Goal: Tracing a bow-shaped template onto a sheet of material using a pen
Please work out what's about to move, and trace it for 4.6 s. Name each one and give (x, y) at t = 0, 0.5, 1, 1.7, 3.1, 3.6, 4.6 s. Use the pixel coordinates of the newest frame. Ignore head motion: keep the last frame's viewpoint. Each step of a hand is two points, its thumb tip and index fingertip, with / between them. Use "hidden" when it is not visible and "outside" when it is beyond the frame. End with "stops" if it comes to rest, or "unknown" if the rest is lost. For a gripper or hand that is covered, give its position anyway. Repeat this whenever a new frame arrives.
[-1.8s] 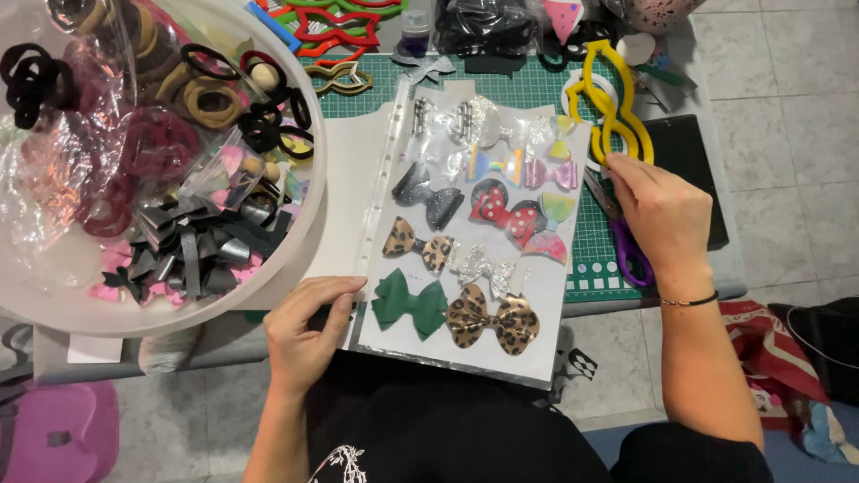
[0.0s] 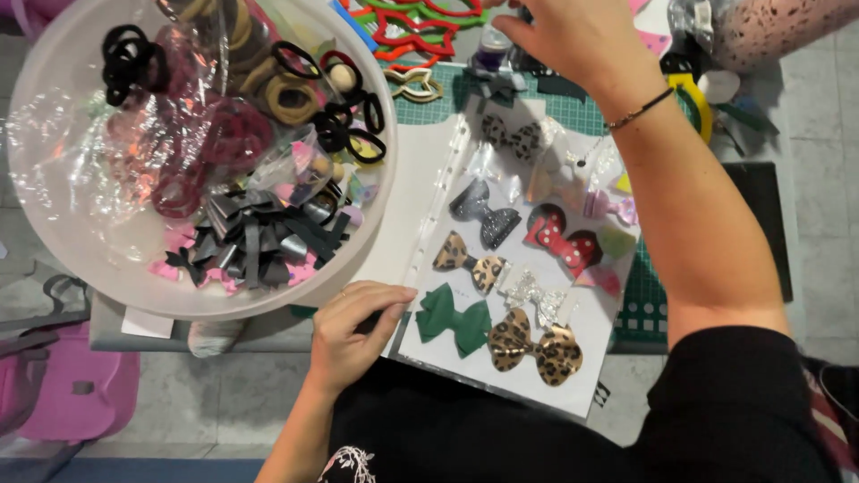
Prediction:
large green scalloped bow template: (443, 13) (443, 13) (443, 13) (443, 13) (443, 13) (443, 13) outside

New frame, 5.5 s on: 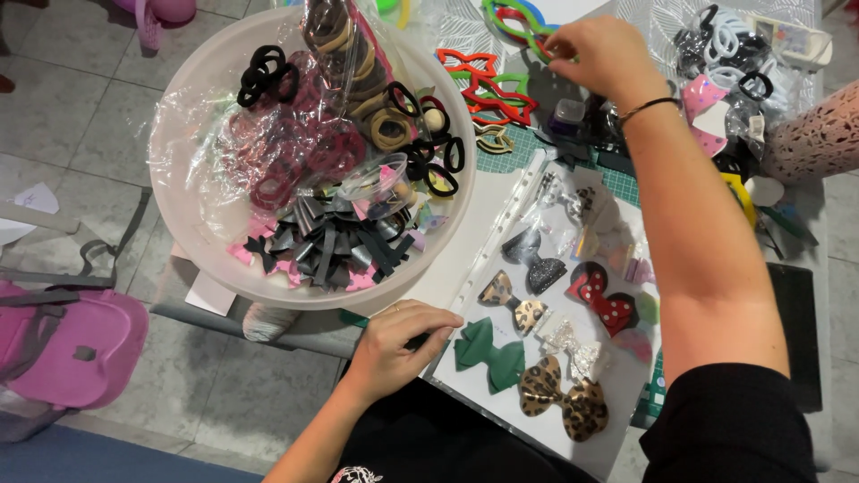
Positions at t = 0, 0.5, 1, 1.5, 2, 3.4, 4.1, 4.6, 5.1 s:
small orange bow template: (466, 63) (466, 63) (475, 62) (518, 31) (771, 209) (738, 236) stops
red pointed bow template: (499, 102) (499, 102) (499, 102) (499, 102) (499, 102) (525, 27) (530, 43) stops
blue rectangular slot template: (448, 75) (448, 75) (448, 75) (448, 75) (448, 75) (448, 75) (448, 75) (459, 41) (464, 64)
right hand: (553, 63)/(550, 49) (486, 67)/(485, 47) (495, 60)/(495, 55) (542, 37)/(539, 29) (770, 215)/(784, 223) (538, 45)/(546, 29) (521, 112)/(510, 82) (539, 68)/(523, 56) unknown

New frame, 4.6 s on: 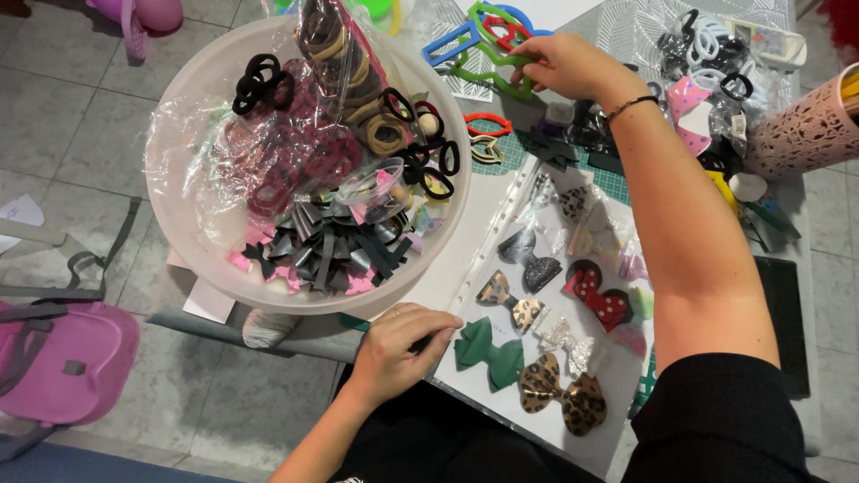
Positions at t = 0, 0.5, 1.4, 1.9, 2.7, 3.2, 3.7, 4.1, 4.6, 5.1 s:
translucent bowl of hair accessories: (307, 161) (307, 161) (307, 161) (307, 161) (307, 161) (307, 161) (307, 161) (307, 161) (307, 161) (347, 117)
green pointed bow template: (490, 70) hidden hidden hidden hidden hidden hidden (538, 42) stops
blue rectangular slot template: (450, 43) (458, 66) stops
orange rounded bow template: (487, 125) (487, 125) (487, 123) (489, 121) (519, 98) (545, 77) (545, 51) (544, 28) stops
gold metal bow die: (485, 150) (485, 150) (485, 150) (485, 150) (485, 150) (485, 150) (485, 150) (488, 142) (480, 111) (481, 108)
left hand: (451, 329)/(457, 327) (453, 328)/(459, 326) (459, 327)/(465, 326) (460, 324)/(467, 324) (459, 326)/(468, 326) (459, 327)/(466, 324) (453, 323)/(459, 320) (454, 329)/(460, 326) (250, 315)/(215, 292) (145, 297)/(142, 219)

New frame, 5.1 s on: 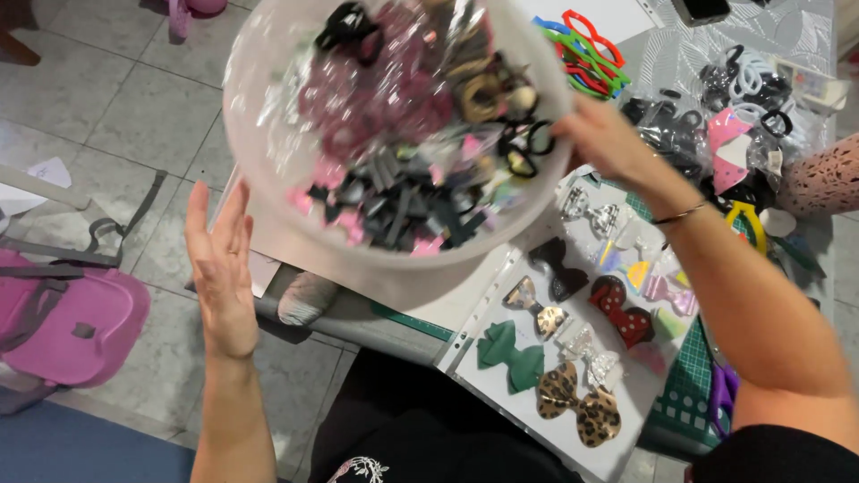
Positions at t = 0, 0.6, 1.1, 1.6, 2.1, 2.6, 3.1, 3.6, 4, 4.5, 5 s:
translucent bowl of hair accessories: (399, 114) outside (632, 6) (614, 9) stops
clear plastic bag of templates: (408, 48) (408, 48) (408, 48) (389, 50) (378, 30) (397, 57) (395, 59) (394, 63) (393, 65) (397, 71) (411, 88)
yellow pointed bow template: hidden (442, 61) (442, 61) (442, 61) (443, 31) (457, 69) (460, 75) (460, 89) (453, 84) (473, 77) (553, 195)
left hand: (207, 258)/(204, 187) (317, 155)/(313, 120) (392, 142)/(370, 127) (377, 138)/(369, 137) (347, 110)/(338, 114) (427, 147)/(418, 142) (423, 121)/(417, 127) (428, 141)/(437, 161) (435, 140)/(453, 151) (447, 125)/(447, 137) (470, 147)/(459, 144)
right hand: (552, 134)/(533, 118) (738, 53)/(734, 52) (718, 40)/(739, 82) (449, 143)/(442, 129) (457, 89)/(462, 81) (476, 143)/(471, 136) (450, 172)/(448, 164) (479, 100)/(471, 89) (458, 91)/(463, 86) (482, 100)/(481, 81) (604, 211)/(592, 188)

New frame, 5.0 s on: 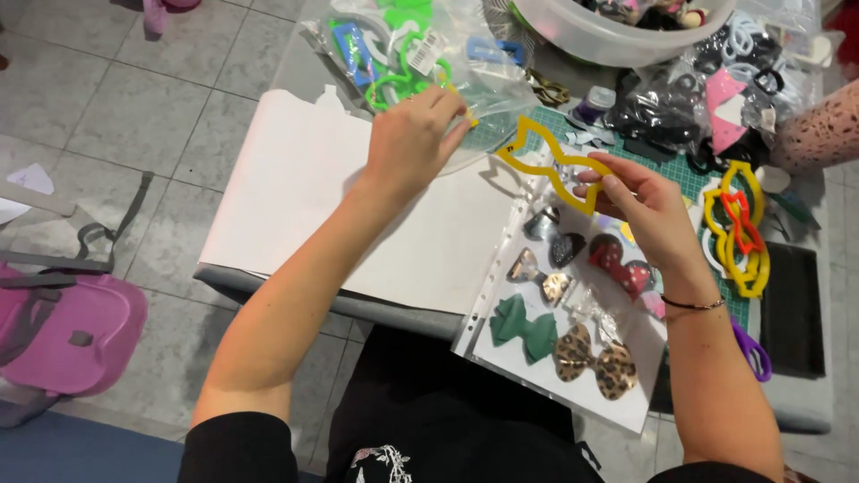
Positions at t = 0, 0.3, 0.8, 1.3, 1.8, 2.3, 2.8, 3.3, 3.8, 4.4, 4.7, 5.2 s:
plastic sleeve of sample bows: (580, 279) (580, 279) (580, 279) (580, 279) (571, 278) (611, 260) (569, 233) (544, 218) (502, 179) (417, 66) outside outside
clear plastic bag of templates: (409, 60) (413, 63) (423, 35) outside (402, 64) (402, 64) (402, 64) (402, 64) (402, 64) hidden hidden hidden
yellow pointed bow template: (553, 165) (588, 180) (776, 191) (745, 211) (748, 229) stops
left hand: (470, 120)/(458, 118) (463, 163)/(464, 116) (396, 30)/(399, 24) (469, 61)/(449, 15) (471, 287)/(474, 246) (521, 307)/(505, 297) (465, 281)/(463, 267) (437, 269)/(436, 258) (396, 238)/(399, 204) (328, 107)/(329, 84) (318, 12)/outside (355, 18)/(348, 12)
right hand: (606, 176)/(591, 155) (655, 198)/(641, 173) (807, 249)/(810, 221) (770, 298)/(765, 250) (635, 401)/(626, 398) (630, 395)/(641, 384) (602, 381)/(613, 361) (581, 368)/(583, 350) (599, 359)/(580, 318) (591, 325)/(577, 305) (585, 325)/(573, 310) (584, 328)/(576, 311)

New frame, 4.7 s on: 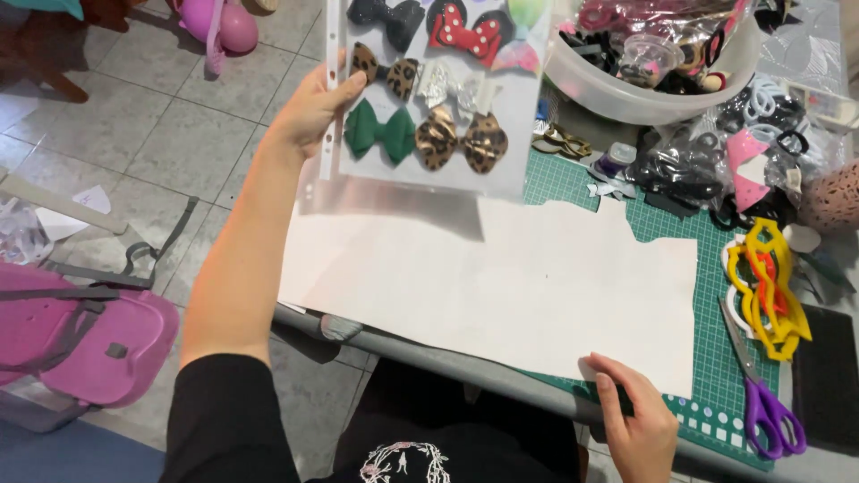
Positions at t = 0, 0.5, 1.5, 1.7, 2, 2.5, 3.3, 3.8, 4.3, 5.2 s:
plastic sleeve of sample bows: (436, 54) (445, 62) (473, 85) stops
yellow pointed bow template: (780, 286) (780, 286) (780, 286) (780, 286) (780, 286) (776, 282) (634, 344) (638, 348) (631, 347) (637, 380)
left hand: (366, 77)/(371, 62) (396, 78)/(391, 72) (567, 287)/(583, 254) (589, 309)/(596, 273) (610, 324)/(622, 297) (625, 318)/(645, 287) (492, 384)/(525, 343) (474, 364)/(500, 317) (470, 339)/(487, 316) (607, 390)/(608, 343)
right hand: (604, 376)/(593, 360) (603, 379)/(596, 361) (652, 398)/(665, 374) (657, 417)/(668, 395) (706, 405)/(714, 387) (760, 308)/(803, 299) (654, 391)/(680, 350) (656, 388)/(679, 350) (655, 389)/(674, 347) (674, 419)/(734, 362)

